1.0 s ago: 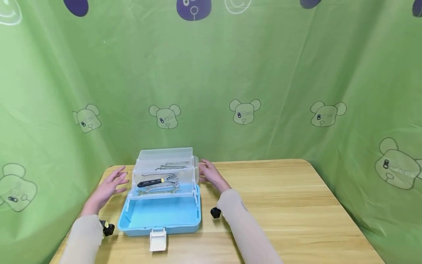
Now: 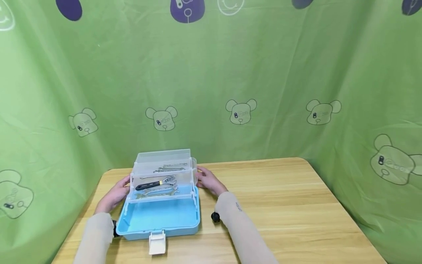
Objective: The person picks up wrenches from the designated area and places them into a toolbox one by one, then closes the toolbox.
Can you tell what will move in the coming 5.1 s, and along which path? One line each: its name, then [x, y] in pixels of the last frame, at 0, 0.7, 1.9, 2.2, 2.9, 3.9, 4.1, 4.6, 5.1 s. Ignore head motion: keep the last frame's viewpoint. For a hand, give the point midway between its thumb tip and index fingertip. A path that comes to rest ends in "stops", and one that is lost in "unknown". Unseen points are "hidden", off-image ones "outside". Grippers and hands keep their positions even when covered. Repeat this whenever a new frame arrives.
left hand: [147, 178] [147, 178] [145, 174] [143, 173] [137, 165] [132, 166] [133, 166] [130, 176] unknown
right hand: [206, 169] [206, 169] [205, 163] [206, 162] [207, 153] [203, 153] [202, 156] [201, 168] [202, 178]

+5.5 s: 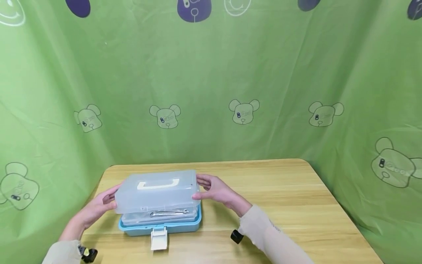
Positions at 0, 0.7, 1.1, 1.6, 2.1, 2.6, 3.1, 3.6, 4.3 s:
blue toolbox with translucent lid: [159, 202] [159, 204] [159, 205] [159, 205] [162, 199] [165, 190] stops
left hand: [134, 190] [134, 200] [135, 205] [135, 203] [138, 195] [144, 185] [145, 183] [152, 180] [158, 185]
right hand: [205, 184] [205, 194] [206, 198] [205, 200] [206, 194] [207, 185] stops

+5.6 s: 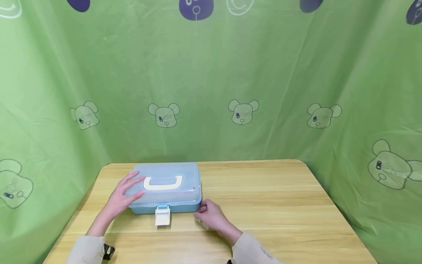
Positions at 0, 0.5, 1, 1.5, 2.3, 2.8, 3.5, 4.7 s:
right hand: [206, 210] [183, 216] [178, 215] [177, 214] [177, 212] [175, 210] [174, 203] [174, 192]

